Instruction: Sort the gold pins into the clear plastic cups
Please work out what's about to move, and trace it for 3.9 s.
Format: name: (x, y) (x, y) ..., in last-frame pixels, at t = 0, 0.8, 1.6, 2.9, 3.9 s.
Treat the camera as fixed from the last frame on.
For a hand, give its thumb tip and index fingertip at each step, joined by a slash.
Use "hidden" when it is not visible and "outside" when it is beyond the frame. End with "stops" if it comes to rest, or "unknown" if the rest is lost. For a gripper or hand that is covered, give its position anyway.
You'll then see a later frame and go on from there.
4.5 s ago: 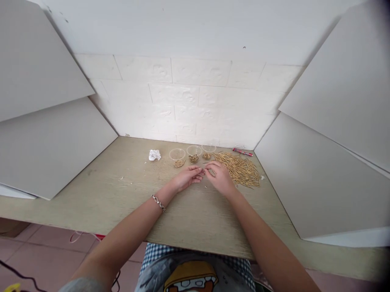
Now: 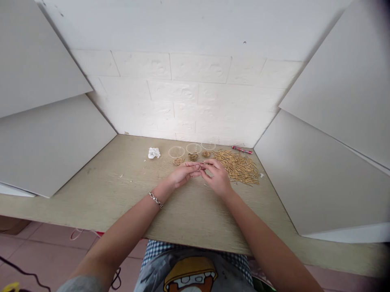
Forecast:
left hand: (200, 168)/(203, 165) (201, 167)/(204, 165) (205, 171)/(204, 165) (203, 168)/(202, 171) (198, 170)/(200, 173)

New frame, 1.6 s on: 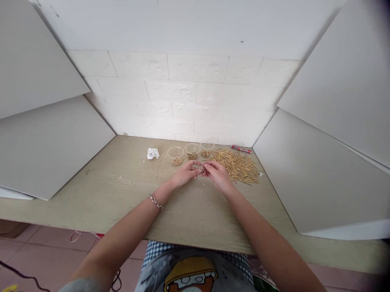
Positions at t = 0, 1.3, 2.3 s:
left hand: (204, 171)/(203, 165) (203, 168)/(201, 171) (198, 170)/(199, 173)

